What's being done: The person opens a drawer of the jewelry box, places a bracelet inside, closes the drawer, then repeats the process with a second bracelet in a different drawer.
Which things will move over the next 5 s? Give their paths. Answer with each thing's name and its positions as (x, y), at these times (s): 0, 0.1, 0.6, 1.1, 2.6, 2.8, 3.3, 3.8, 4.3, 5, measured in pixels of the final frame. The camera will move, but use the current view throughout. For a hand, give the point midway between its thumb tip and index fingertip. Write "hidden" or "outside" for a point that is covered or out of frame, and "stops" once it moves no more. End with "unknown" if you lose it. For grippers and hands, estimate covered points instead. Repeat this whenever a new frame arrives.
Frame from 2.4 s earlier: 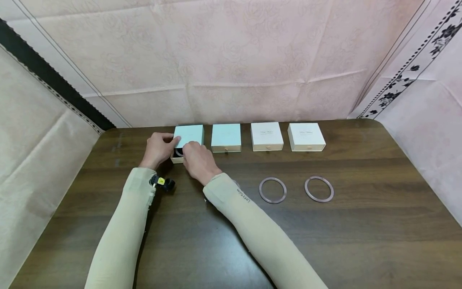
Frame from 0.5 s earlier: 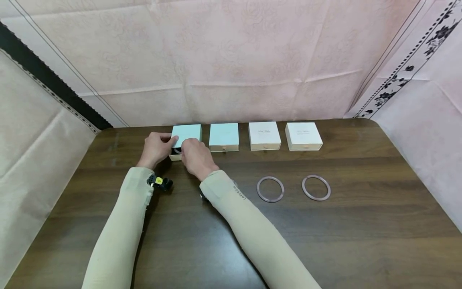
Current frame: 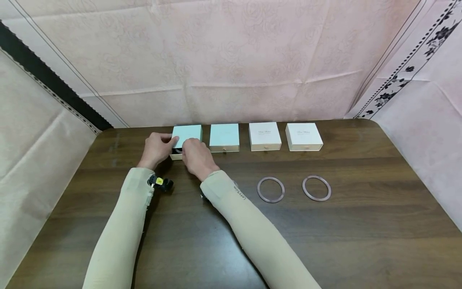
left hand: (175, 136) (175, 137) (175, 137) (175, 136) (175, 136) (175, 136) (175, 136) (173, 136) (174, 132) (200, 133)
right hand: (184, 157) (184, 157) (184, 156) (183, 155) (184, 153) (184, 153) (184, 155) (184, 152) (197, 149) (218, 144)

